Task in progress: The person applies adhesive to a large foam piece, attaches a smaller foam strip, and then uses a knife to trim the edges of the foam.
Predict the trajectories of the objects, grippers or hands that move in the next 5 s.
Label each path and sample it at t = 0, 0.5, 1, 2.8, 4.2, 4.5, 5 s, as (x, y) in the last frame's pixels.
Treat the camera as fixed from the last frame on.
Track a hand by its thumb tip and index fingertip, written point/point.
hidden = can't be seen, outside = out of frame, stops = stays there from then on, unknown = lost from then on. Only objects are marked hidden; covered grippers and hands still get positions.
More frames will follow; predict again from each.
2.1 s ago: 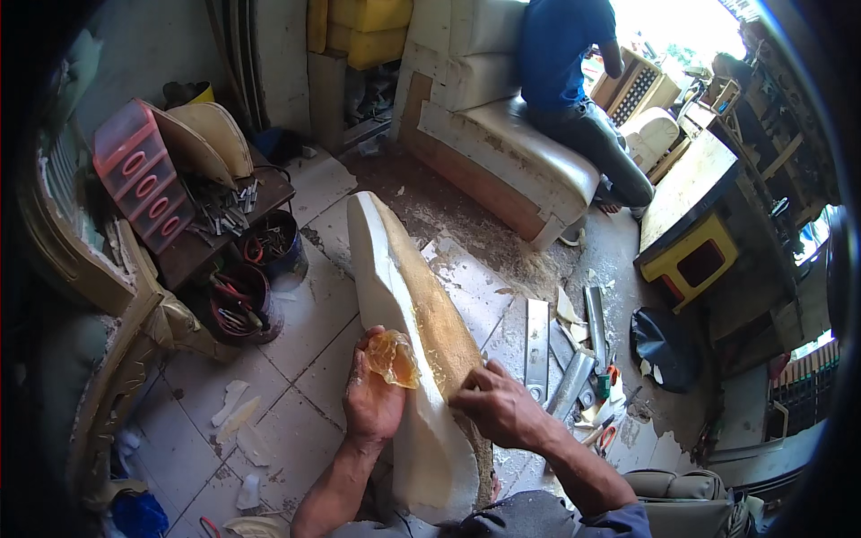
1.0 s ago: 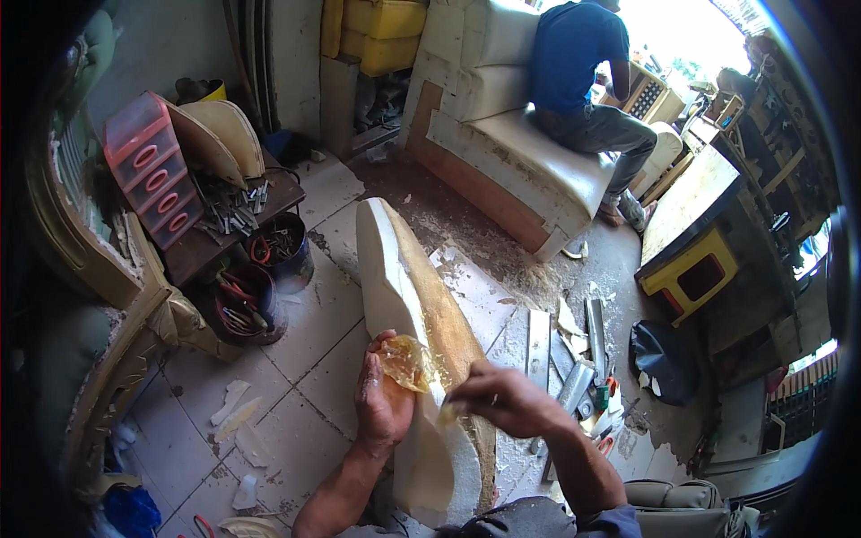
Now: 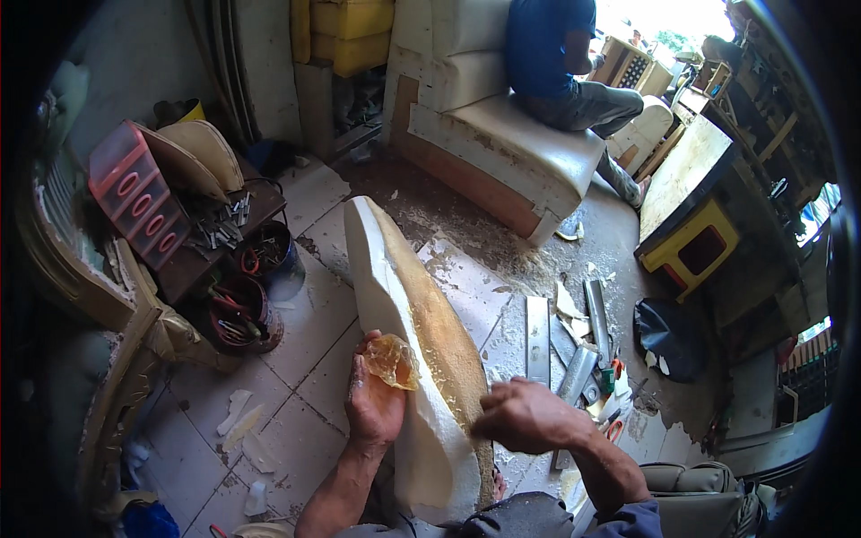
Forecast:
small foam glue applicator: (475, 432) (414, 366) (459, 345) (417, 377) (479, 421) (426, 284) (428, 356)
right hand: (479, 436)/(473, 433) (425, 386)/(415, 379) (468, 344)/(456, 340) (431, 394)/(422, 377) (486, 423)/(480, 419) (434, 289)/(431, 285) (433, 362)/(430, 357)

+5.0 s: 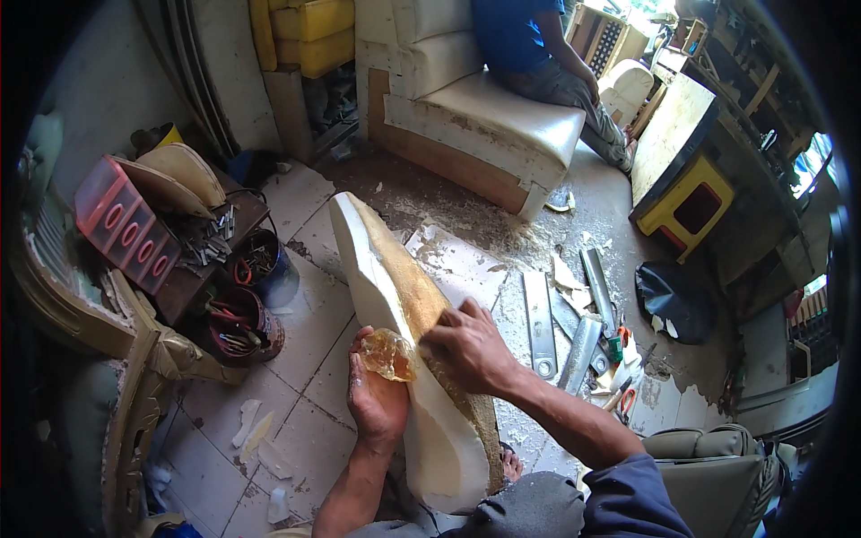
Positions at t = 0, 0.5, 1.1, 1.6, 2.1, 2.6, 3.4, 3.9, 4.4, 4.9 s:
large white foam seat: (417, 350) (417, 350) (474, 348) (438, 323) stops
clear plastic cup of amber glue: (386, 355) (400, 356) (456, 332) (376, 366) (297, 413) (305, 416) stops
small foam glue applicator: (425, 344) (481, 436) (529, 434) (478, 421) (591, 462) (541, 464) (333, 429) (344, 418) (392, 375) (406, 370)
left hand: (353, 355)/(368, 330) (347, 357)/(361, 328) (393, 330)/(411, 305) (327, 389)/(335, 359) (310, 420)/(282, 405) (328, 494)/(302, 484) outside outside outside outside
right hand: (430, 350)/(427, 345) (492, 444)/(482, 438) (535, 434)/(522, 426) (490, 422)/(481, 415) (601, 464)/(601, 462) (605, 386)/(611, 380) (331, 422)/(334, 419) (339, 412)/(344, 413) (389, 371)/(390, 365) (403, 369)/(408, 356)

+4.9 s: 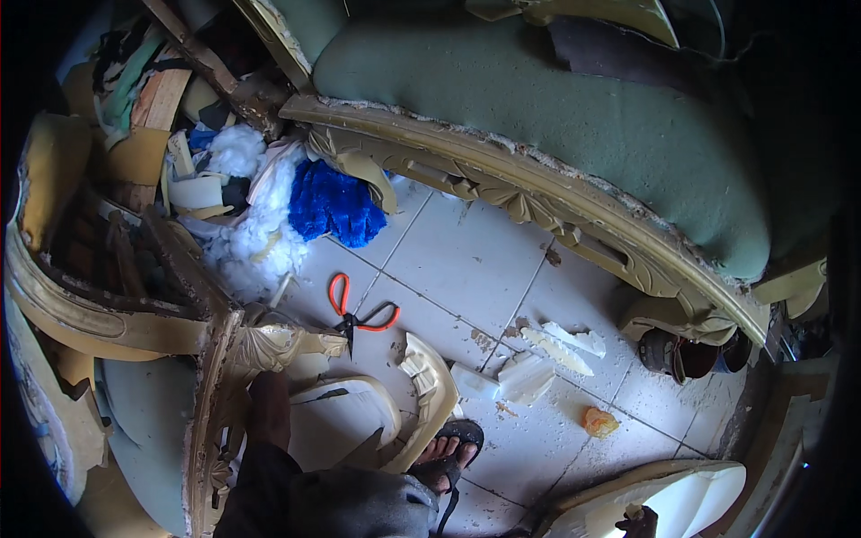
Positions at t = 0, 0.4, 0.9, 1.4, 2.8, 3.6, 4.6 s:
small foam glue applicator: (634, 512) (633, 506) (610, 515) (627, 525) (491, 518) hidden outside
long thin foam strip: hidden hidden (529, 495) (547, 512) (490, 528) (454, 493) outside
left hand: (285, 343)/(275, 339) (288, 351)/(277, 346) (493, 503)/(507, 480) (461, 500)/(466, 481) (431, 537)/(448, 520) (429, 496)/(433, 477) outside
right hand: (640, 518)/(642, 507) (640, 514)/(640, 500) (611, 529)/(599, 520) (637, 528)/(628, 521) (501, 524)/(501, 510) outside outside

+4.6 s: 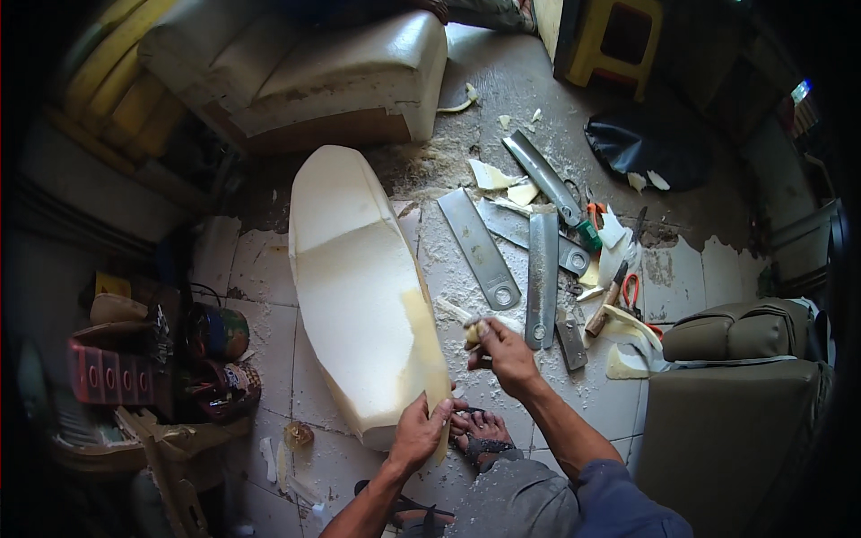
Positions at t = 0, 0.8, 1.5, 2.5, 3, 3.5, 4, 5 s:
large white foam seat: (361, 293) (359, 295) (371, 322) (367, 325) (363, 326) (358, 331) (355, 334) (350, 336)
small foam glue applicator: (474, 334) (474, 335) (475, 337) (436, 325) (417, 317) (412, 316) (430, 342) (428, 337)
long thin foam strip: (429, 370) (502, 302) (433, 340) (411, 338) (396, 332) (389, 332) (385, 331) (377, 314)
left hand: (448, 400)/(453, 389) (438, 422)/(428, 413) (478, 463)/(481, 449) (480, 472)/(478, 455) (480, 471)/(478, 444) (481, 469)/(477, 451) (480, 473)/(476, 453) (480, 473)/(475, 459)
right hand: (480, 326)/(468, 328) (506, 315)/(507, 297) (443, 340)/(445, 308) (423, 340)/(421, 305) (406, 332)/(404, 300) (400, 334)/(396, 303) (416, 360)/(425, 327) (414, 347)/(423, 329)

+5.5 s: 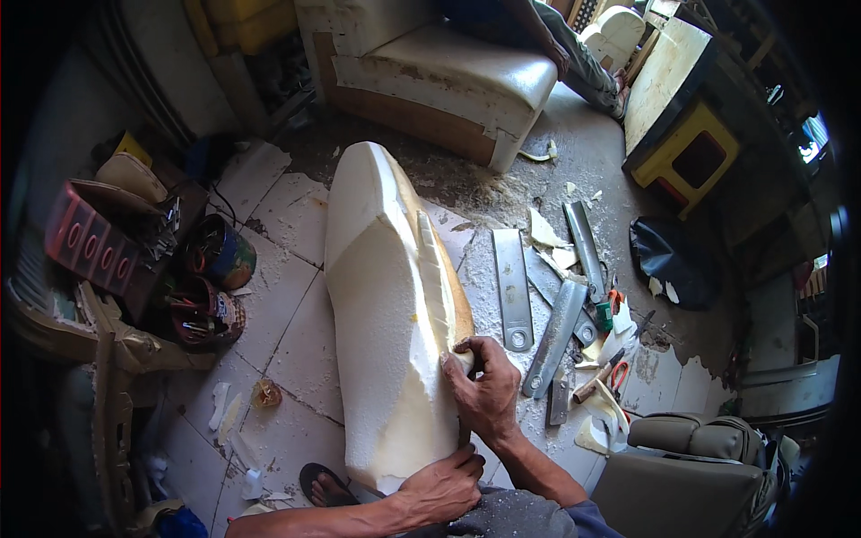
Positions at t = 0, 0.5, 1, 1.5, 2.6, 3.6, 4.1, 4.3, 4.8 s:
large white foam seat: (396, 316) (407, 317) (399, 300) (383, 300) stops
clear plastic cup of amber glue: (266, 394) (266, 394) (266, 394) (266, 394) (219, 346) (267, 401) (249, 407) (252, 408) (264, 419)
small foam glue applicator: (463, 360) (533, 334) (449, 337) (451, 341) (356, 381) (335, 410) (304, 402) (292, 406) (294, 416)
long thin foam strip: (441, 299) (509, 300) (418, 315) (405, 318) stops
left hand: (462, 494)/(458, 480) (473, 487)/(468, 476) (457, 451)/(452, 447) (309, 461)/(304, 448) (234, 363)/(211, 335) (279, 418)/(244, 382) (260, 423)/(218, 380) (261, 425)/(219, 378) (274, 431)/(231, 378)
right hand: (449, 357)/(464, 349) (519, 332)/(526, 326) (436, 339)/(449, 329) (450, 340)/(451, 329) (363, 384)/(353, 363) (345, 426)/(340, 401) (317, 415)/(309, 395) (310, 419)/(298, 400) (315, 434)/(286, 417)

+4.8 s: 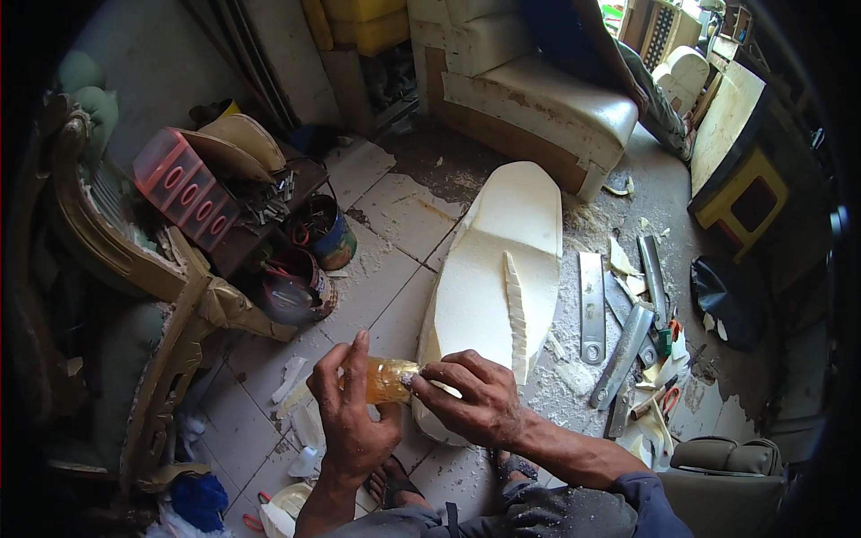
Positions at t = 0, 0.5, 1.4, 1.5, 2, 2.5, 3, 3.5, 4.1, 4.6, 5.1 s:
clear plastic cup of amber glue: (387, 381) (396, 379) (419, 388) (420, 386) (424, 382) (446, 373) (440, 373) (425, 367) (409, 363) (444, 378) (447, 380)
small foam glue applicator: (420, 381) (430, 376) (513, 278) (514, 284) (507, 295) (505, 299) (510, 305) (460, 351) (487, 342) (511, 303) (521, 298)
long thin foam strip: (515, 316) (515, 316) (515, 316) (515, 316) (490, 313) (491, 313) (488, 319) stops
left hand: (385, 397)/(363, 336) (392, 402)/(381, 344) (416, 409)/(408, 353) (415, 408)/(409, 353) (421, 405)/(413, 350) (448, 392)/(441, 357) (445, 391)/(430, 355) (424, 387)/(413, 342) (416, 386)/(402, 346) (445, 397)/(442, 366) (449, 400)/(444, 367)
right hand: (433, 401)/(416, 379) (442, 384)/(432, 370) (525, 283)/(513, 278) (527, 291)/(515, 286) (513, 296)/(511, 290) (506, 303)/(503, 296) (512, 308)/(513, 300) (476, 357)/(468, 343) (497, 339)/(487, 338) (513, 302)/(511, 299) (520, 298)/(517, 297)

